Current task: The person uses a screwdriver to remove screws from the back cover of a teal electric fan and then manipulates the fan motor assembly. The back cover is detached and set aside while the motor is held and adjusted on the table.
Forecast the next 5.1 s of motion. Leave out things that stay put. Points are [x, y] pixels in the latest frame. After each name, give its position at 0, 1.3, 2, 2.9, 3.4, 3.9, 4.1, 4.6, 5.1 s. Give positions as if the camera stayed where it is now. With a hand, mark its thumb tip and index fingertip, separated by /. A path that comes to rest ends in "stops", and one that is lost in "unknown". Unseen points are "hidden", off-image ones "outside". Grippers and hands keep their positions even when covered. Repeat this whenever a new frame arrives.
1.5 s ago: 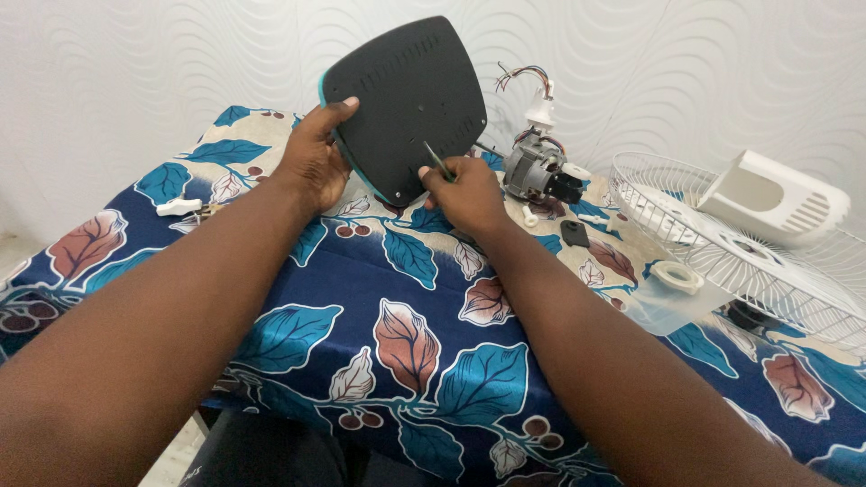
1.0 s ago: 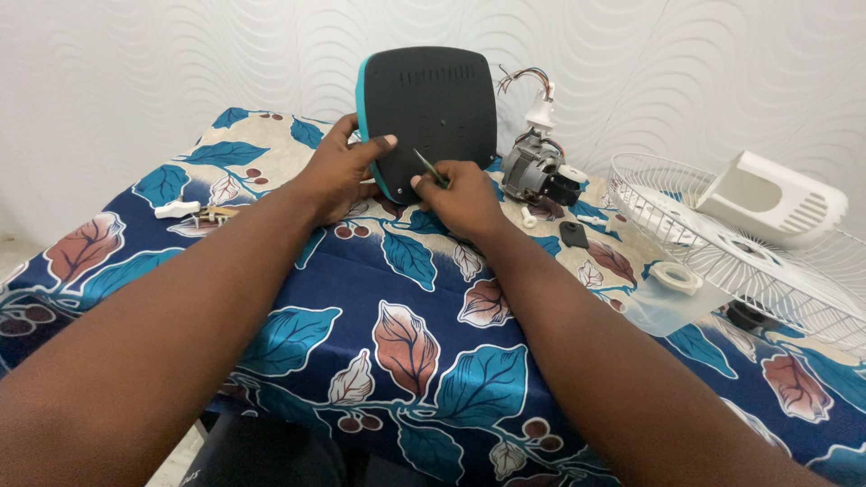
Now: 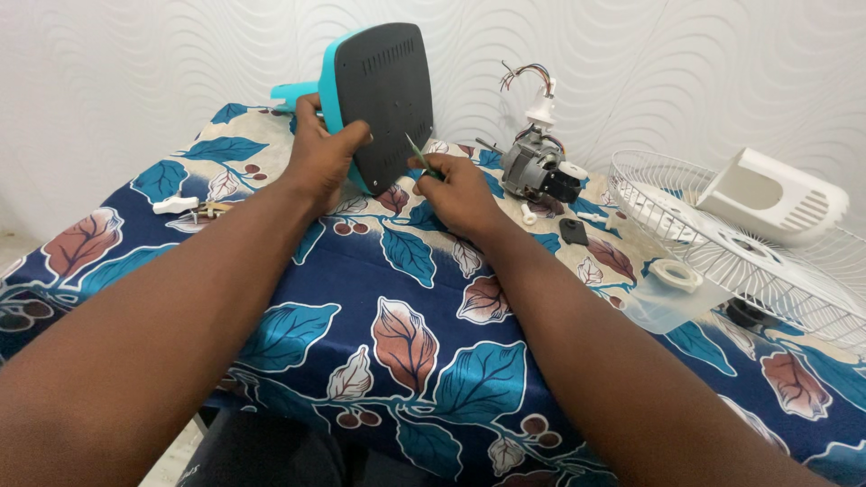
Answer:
small green screwdriver: [424, 160] [397, 185] [405, 182] [396, 184] [395, 182] [399, 183] [405, 180] [403, 183] [394, 188]
left hand: [366, 131]/[338, 99] [357, 133]/[351, 115] [355, 130]/[354, 110] [356, 130]/[360, 114] [356, 128]/[358, 109] [357, 127]/[357, 107] [355, 132]/[345, 112] [354, 128]/[361, 112] [360, 133]/[352, 108]
right hand: [423, 187]/[415, 167] [409, 189]/[408, 189] [402, 195]/[405, 177] [401, 176]/[411, 192] [399, 182]/[410, 185] [411, 169]/[413, 173] [408, 190]/[408, 158] [403, 200]/[400, 162] [401, 187]/[407, 188]

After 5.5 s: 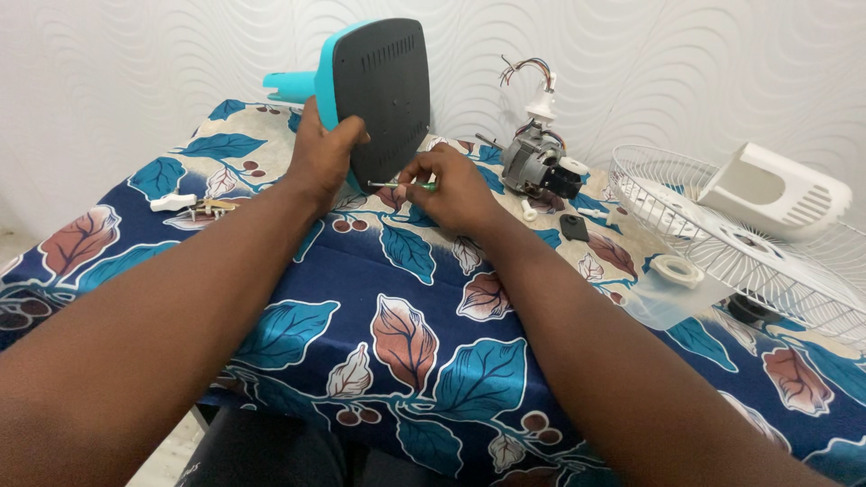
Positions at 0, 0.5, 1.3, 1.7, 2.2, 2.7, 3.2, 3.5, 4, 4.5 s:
teal fan base with black cover: [376, 103] [373, 103] [373, 103] [375, 103] [377, 104] [378, 104] [379, 104] [390, 103] stops
small green screwdriver: [403, 185] [401, 185] [401, 185] [402, 187] [402, 188] [401, 188] [396, 179] [391, 174] [384, 168] [394, 169]
left hand: [361, 128]/[354, 102] [359, 125]/[355, 109] [361, 129]/[353, 104] [360, 130]/[351, 104] [361, 135]/[350, 108] [363, 130]/[355, 105] [364, 128]/[356, 105] [374, 135]/[364, 106] stops
right hand: [400, 195]/[406, 183] [401, 196]/[403, 186] [404, 192]/[403, 184] [403, 198]/[404, 186] [399, 197]/[407, 190] [394, 199]/[404, 187] [388, 197]/[398, 188] [382, 194]/[392, 185] [379, 200]/[392, 192] [383, 192]/[392, 187]

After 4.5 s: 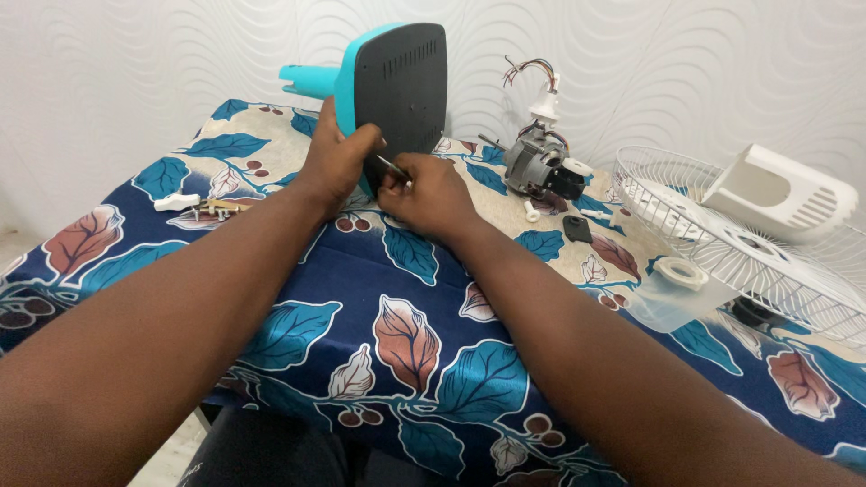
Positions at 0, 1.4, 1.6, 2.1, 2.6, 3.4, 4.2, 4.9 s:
teal fan base with black cover: [394, 101] [381, 109] stops
small green screwdriver: [395, 169] [420, 162] [423, 159] [433, 155] [445, 150] [442, 154] [433, 160] [432, 161]
left hand: [374, 133]/[367, 102] [362, 121]/[362, 107] [355, 123]/[354, 106] [352, 112]/[292, 45] [412, 154]/[409, 150] [412, 165]/[406, 160] [247, 212]/[257, 205] [199, 214]/[206, 204]
right hand: [384, 192]/[393, 187] [397, 189]/[404, 182] [402, 181]/[408, 173] [408, 170]/[412, 160] [416, 163]/[433, 140] [425, 163]/[437, 145] [418, 170]/[429, 152] [419, 170]/[428, 154]

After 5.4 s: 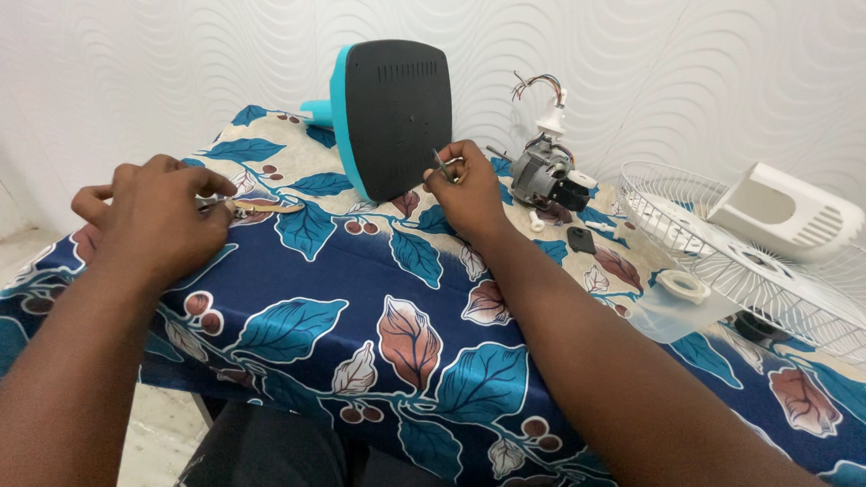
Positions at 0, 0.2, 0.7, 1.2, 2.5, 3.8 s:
teal fan base with black cover: [394, 119] [394, 119] [394, 119] [393, 114] [358, 116] [353, 121]
small green screwdriver: [444, 166] [444, 167] [449, 153] [454, 143] [453, 170] [454, 165]
left hand: [220, 217]/[225, 199] [228, 222]/[227, 197] [247, 202]/[236, 178] [394, 162]/[367, 142] [321, 95]/[313, 100] [312, 99]/[322, 114]
right hand: [429, 174]/[439, 159] [428, 174]/[438, 159] [440, 172]/[440, 166] [444, 156]/[444, 135] [466, 164]/[468, 184] [461, 169]/[471, 174]

